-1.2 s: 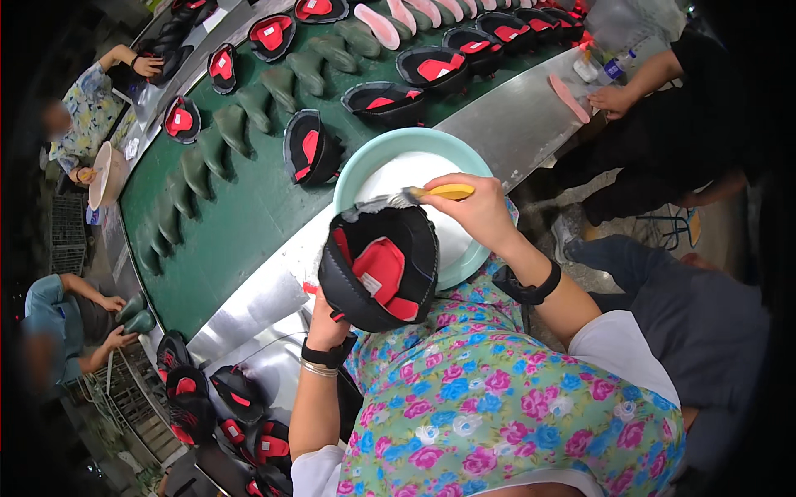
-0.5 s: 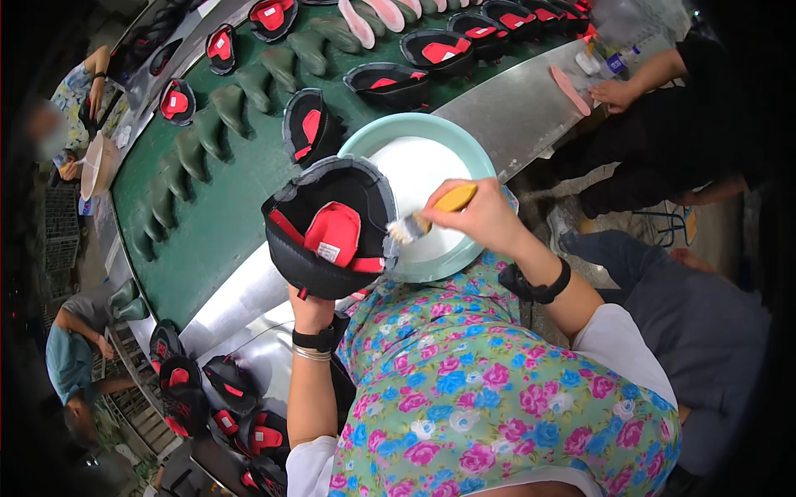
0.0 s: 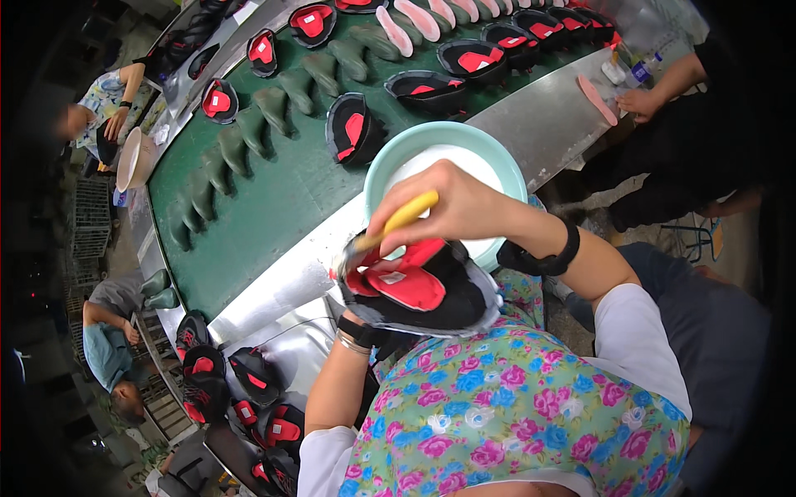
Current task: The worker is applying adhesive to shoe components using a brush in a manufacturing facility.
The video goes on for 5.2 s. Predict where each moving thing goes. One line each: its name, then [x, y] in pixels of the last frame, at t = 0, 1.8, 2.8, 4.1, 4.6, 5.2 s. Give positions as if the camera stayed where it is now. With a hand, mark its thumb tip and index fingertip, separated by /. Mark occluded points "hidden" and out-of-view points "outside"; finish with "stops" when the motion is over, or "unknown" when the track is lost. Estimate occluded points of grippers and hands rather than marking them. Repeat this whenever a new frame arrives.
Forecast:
yellow-handled glue brush: [391, 226] hidden [398, 258] [426, 242] [401, 274] [323, 278]
black shoe upper with red lining: [417, 283] [308, 167] stops
black shoe upper with red lining: hidden hidden [293, 330] [343, 282] [319, 271] [325, 319]
left hand: [369, 263]/[384, 235] [247, 345]/[235, 329] [338, 360]/[322, 328] [331, 304]/[326, 283] [312, 296]/[314, 284] [314, 308]/[330, 288]
right hand: [401, 236]/[395, 225] [339, 283]/[325, 252] [363, 277]/[355, 257] [416, 244]/[427, 237] [397, 280]/[405, 272] [330, 291]/[323, 275]

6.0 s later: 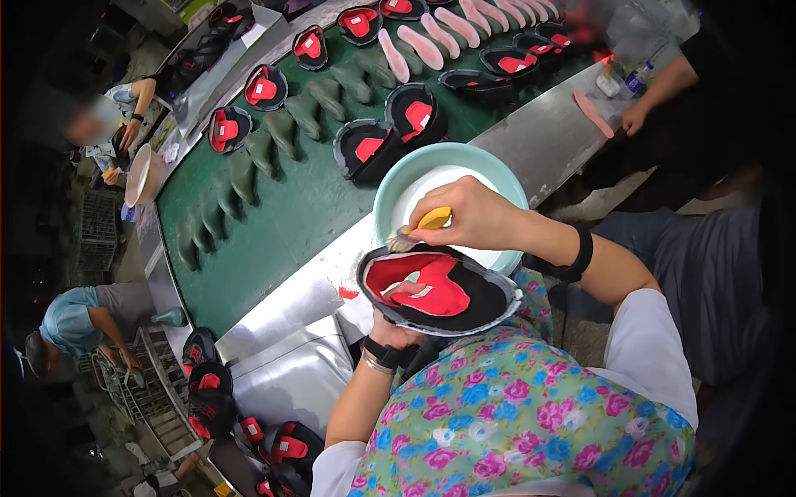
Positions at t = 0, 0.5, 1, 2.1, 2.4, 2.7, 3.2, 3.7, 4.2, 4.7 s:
yellow-handled glue brush: [419, 229] [425, 232] [477, 187] [430, 204] [420, 226] [421, 232] [410, 251] [376, 279] [335, 356] [335, 385]
black shoe upper with red lining: [435, 290] [404, 301] [302, 233] [338, 176] stops
black shoe upper with red lining: hidden hidden hidden [247, 437] [229, 444] [225, 418] [229, 336] [242, 337] [267, 339] [291, 354]
left hand: [413, 288]/[418, 265] [392, 305]/[392, 280] [292, 250]/[276, 236] [255, 440]/[229, 442] [226, 461]/[213, 456] [205, 424]/[197, 419] [201, 336]/[199, 335] [209, 319]/[231, 301] [271, 378]/[266, 350] [321, 378]/[266, 337]
right hand: [421, 239]/[417, 228] [422, 240]/[426, 232] [474, 169]/[480, 182] [406, 199]/[413, 211] [404, 228]/[411, 238] [405, 233]/[408, 242] [393, 252]/[391, 249] [326, 343]/[294, 329] [329, 375]/[283, 368] [334, 409]/[298, 384]

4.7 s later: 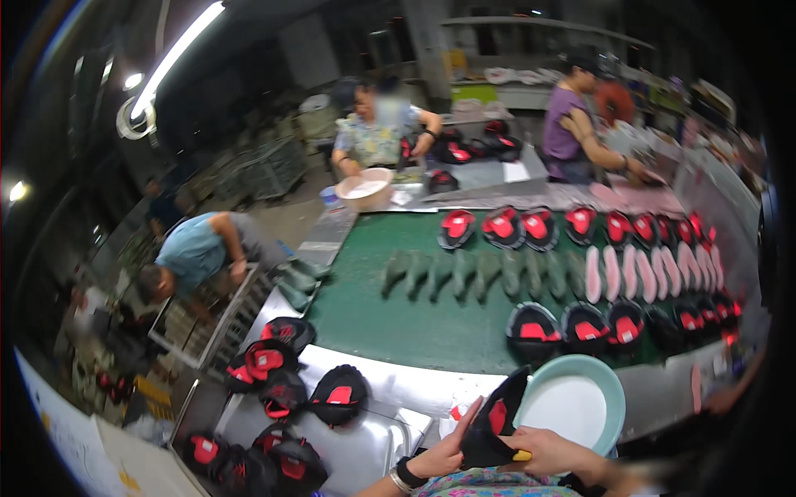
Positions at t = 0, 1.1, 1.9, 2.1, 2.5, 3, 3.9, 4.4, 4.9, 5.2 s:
yellow-handled glue brush: [520, 455] [586, 427] [587, 414] [588, 427] [580, 438] [601, 398] [585, 395] [580, 405] [572, 403] [565, 411]
black shoe upper with red lining: [495, 420] [474, 481] [558, 418] [553, 416] [545, 404] [514, 399] [498, 396] [490, 317] [501, 336] [501, 336]
left hand: [485, 450]/[477, 397] [422, 483]/[441, 469] [510, 444]/[509, 426] [505, 438]/[502, 418] [488, 423]/[485, 410] [458, 407]/[471, 403] [446, 389]/[456, 387] [480, 346]/[481, 335] [342, 365]/[333, 355] [388, 337]/[383, 329]
right hand: [498, 472]/[487, 442] [583, 429]/[586, 425] [582, 416]/[585, 410] [583, 424]/[587, 423] [582, 434]/[581, 434] [594, 402]/[597, 393] [580, 393]/[581, 401] [582, 398]/[582, 403] [571, 392]/[564, 391] [556, 408]/[553, 396]

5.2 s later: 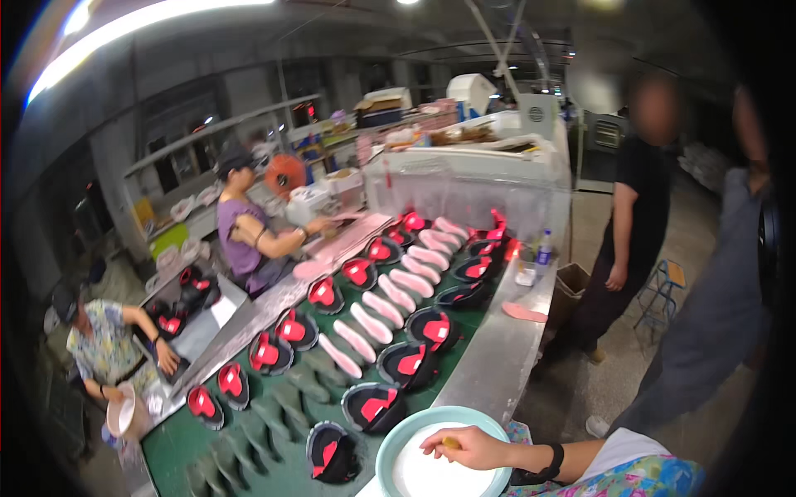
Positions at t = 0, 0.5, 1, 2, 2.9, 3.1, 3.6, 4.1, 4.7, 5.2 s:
yellow-handled glue brush: [448, 444] hidden hidden outside [455, 463] [451, 468] [414, 490] outside outside outside
right hand: [439, 450]/[425, 447] outside outside outside [456, 467]/[456, 463] [451, 470]/[450, 466] [423, 492]/[417, 485] outside outside outside

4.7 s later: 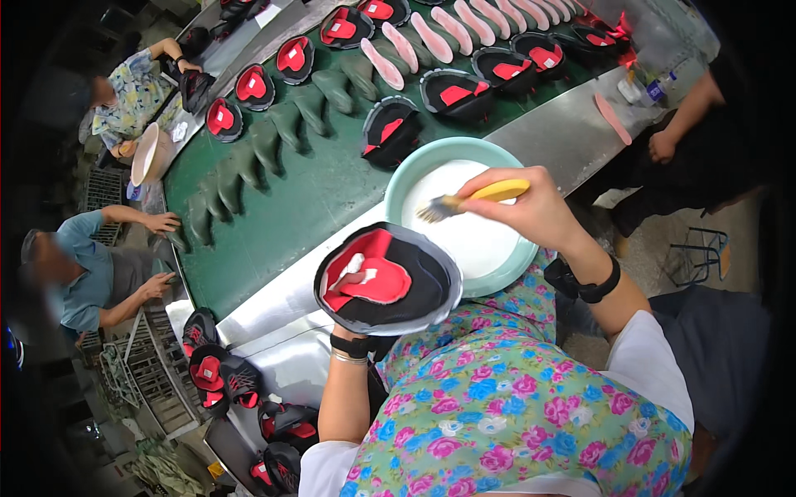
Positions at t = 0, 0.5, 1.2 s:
yellow-handled glue brush: [473, 199] [456, 224] [489, 200]
black shoe upper with red lining: [387, 280] [431, 294] [304, 190]
left hand: [354, 272]/[363, 259] [411, 300]/[418, 266] [309, 209]/[295, 202]
right hand: [470, 211]/[465, 197] [453, 228]/[457, 222] [493, 178]/[497, 192]

